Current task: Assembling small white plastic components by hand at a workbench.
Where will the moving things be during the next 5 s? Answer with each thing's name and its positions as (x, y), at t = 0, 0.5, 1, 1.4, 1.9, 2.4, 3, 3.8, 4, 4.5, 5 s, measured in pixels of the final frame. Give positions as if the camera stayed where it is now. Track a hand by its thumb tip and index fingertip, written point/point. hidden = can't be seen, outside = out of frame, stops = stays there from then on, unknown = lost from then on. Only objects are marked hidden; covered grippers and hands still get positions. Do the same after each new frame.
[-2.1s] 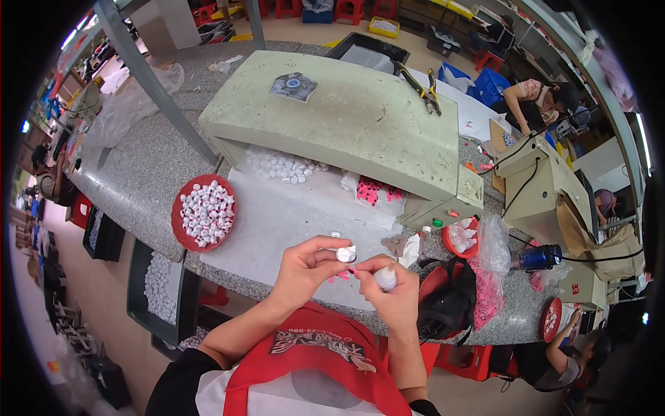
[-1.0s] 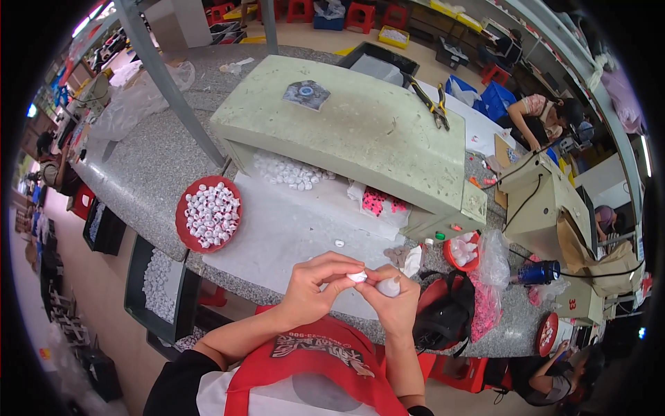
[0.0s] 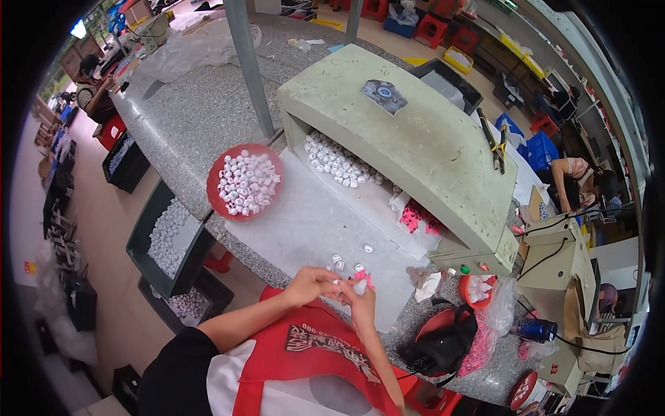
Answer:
small glue bottle with nozzle: (361, 287) (395, 283) (443, 318) (430, 334) (430, 334) (435, 337) (432, 334) (414, 296) (421, 310) (423, 318) (415, 316)
small white plastic shell: (368, 248) (382, 251) (410, 257) (405, 265) (405, 266) (405, 269) (403, 270) (385, 264) (399, 277) (400, 290) (392, 290)
left hand: (337, 285)/(341, 278) (360, 251)/(369, 242) (402, 266)/(411, 246) (398, 277)/(405, 254) (395, 277)/(405, 257) (393, 280)/(404, 256) (392, 281)/(403, 255) (378, 275)/(385, 255) (388, 282)/(399, 265) (389, 295)/(405, 282) (382, 293)/(397, 283)
right hand: (344, 283)/(345, 281) (380, 277)/(388, 272) (434, 318)/(452, 302) (420, 324)/(439, 315) (419, 323)/(434, 314) (424, 326)/(439, 318) (424, 325)/(437, 314) (394, 284)/(395, 280) (398, 296)/(405, 291) (398, 299)/(410, 292) (390, 300)/(401, 290)

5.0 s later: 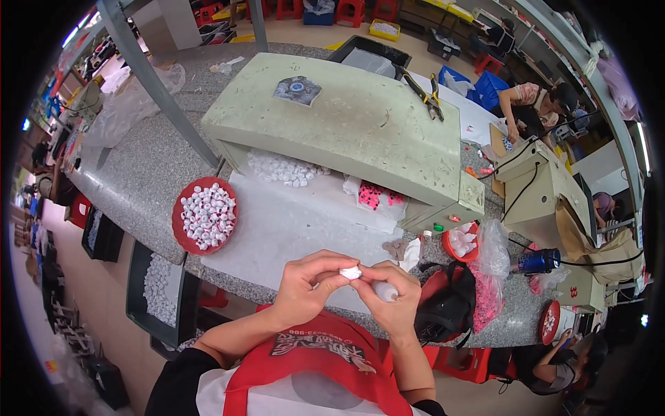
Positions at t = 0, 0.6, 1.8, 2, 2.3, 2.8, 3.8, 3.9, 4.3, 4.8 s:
small glue bottle with nozzle: (386, 291) (363, 268) (405, 316) (394, 316) (394, 311) (393, 311) (398, 294) (389, 266) (349, 279) (393, 287)
left hand: (343, 278)/(354, 264) (241, 224)/(238, 219) (337, 272)/(345, 240) (336, 274)/(342, 242) (333, 271)/(340, 241) (332, 267)/(340, 242) (328, 270)/(335, 242) (322, 267)/(327, 239) (329, 266)/(332, 242) (339, 270)/(345, 249)
right hand: (355, 282)/(362, 269) (344, 263)/(346, 259) (390, 318)/(405, 297) (377, 309)/(393, 292) (373, 303)/(389, 288) (375, 303)/(386, 290) (387, 287)/(392, 267) (383, 271)/(385, 257) (341, 281)/(350, 275) (362, 277)/(364, 272)

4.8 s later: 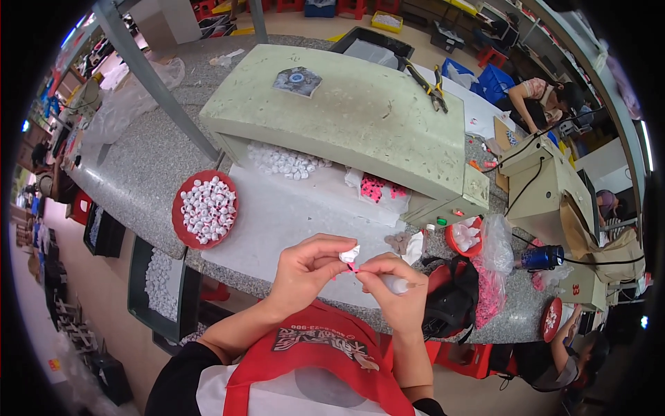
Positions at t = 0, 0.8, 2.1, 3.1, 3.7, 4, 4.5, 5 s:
small glue bottle with nozzle: (396, 284) (393, 292) (339, 267) (419, 306) (397, 312) (393, 316) (400, 314) (400, 314)
small white plastic shell: (349, 254) (355, 276) (310, 257) hidden hidden hidden hidden hidden
small white plastic shell: hidden hidden hidden (345, 238) (345, 252) stops
left hand: (341, 266)/(348, 245) (349, 281)/(360, 268) (300, 256)/(302, 245) (344, 253)/(346, 218) (345, 263)/(343, 240) stops
right hand: (365, 273)/(367, 268) (358, 283)/(367, 271) (324, 263)/(329, 256) (405, 305)/(422, 286) (380, 302)/(397, 288) (377, 308)/(388, 294) (383, 302)/(398, 290) (384, 304)/(397, 292)

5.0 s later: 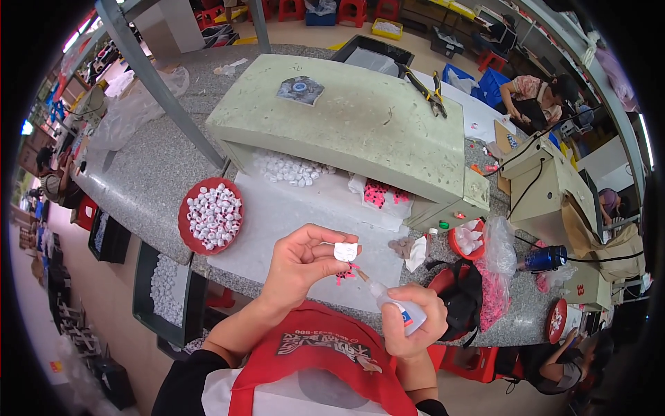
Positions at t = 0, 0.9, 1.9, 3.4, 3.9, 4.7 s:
small glue bottle with nozzle: (401, 311) (362, 274) (389, 280) (387, 288) (369, 253) (421, 266)
small white plastic shell: (345, 251) (335, 248) (346, 252) (347, 280) hidden hidden
left hand: (343, 266)/(340, 239) (332, 261)/(332, 237) (340, 264)/(342, 245) (339, 289)/(345, 267) (250, 232)/(248, 222) (353, 240)/(354, 208)
right hand: (385, 302)/(397, 289) (359, 274)/(360, 270) (361, 267)/(363, 263) (349, 288)/(355, 272) (346, 249)/(353, 244) (405, 271)/(426, 251)

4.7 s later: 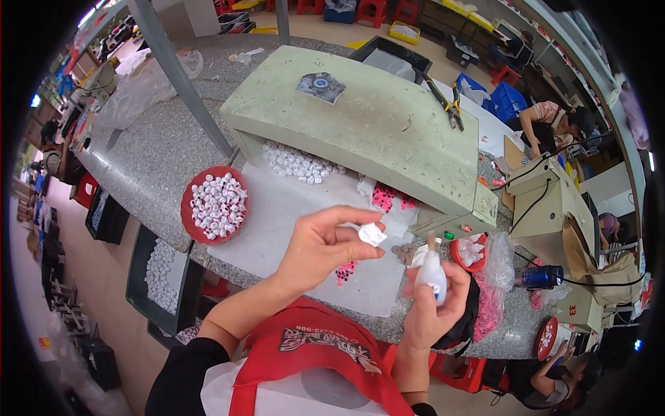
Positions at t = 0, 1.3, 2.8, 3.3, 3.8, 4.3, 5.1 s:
small glue bottle with nozzle: (431, 278) (409, 318) (399, 262) (360, 252) (375, 275) (392, 286) (399, 300)
small white plastic shell: (371, 234) (357, 258) (339, 247) (336, 251) (345, 253) (360, 265) (368, 280)
left hand: (368, 248)/(371, 215) (354, 269)/(354, 248) (341, 261)/(338, 239) (335, 262)/(332, 242) (344, 264)/(342, 242) (355, 275)/(362, 254) (360, 283)/(372, 273)
right hand: (416, 282)/(437, 263) (393, 312)/(403, 298) (392, 267)/(393, 259) (354, 258)/(363, 256) (369, 277)/(377, 273) (367, 283)/(372, 280) (369, 289)/(378, 277)

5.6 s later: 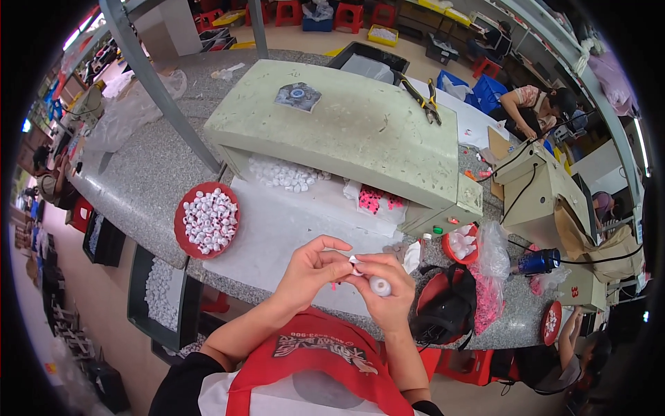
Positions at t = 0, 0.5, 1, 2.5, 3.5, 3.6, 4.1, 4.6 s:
small glue bottle with nozzle: (380, 286) (384, 282) (337, 279) (394, 312) (393, 317) (394, 317) (391, 318) (389, 314)
small white plastic shell: (355, 265) (353, 278) (310, 280) hidden hidden hidden hidden hidden
left hand: (345, 268)/(350, 247) (345, 286)/(350, 270) (303, 280)/(306, 273) unknown
right hand: (351, 276)/(361, 262) (353, 286)/(359, 272) (323, 277)/(326, 276) (379, 303)/(393, 291) (381, 306)/(390, 297) (381, 306)/(391, 297) (379, 308)/(388, 299) (379, 305)/(385, 292)

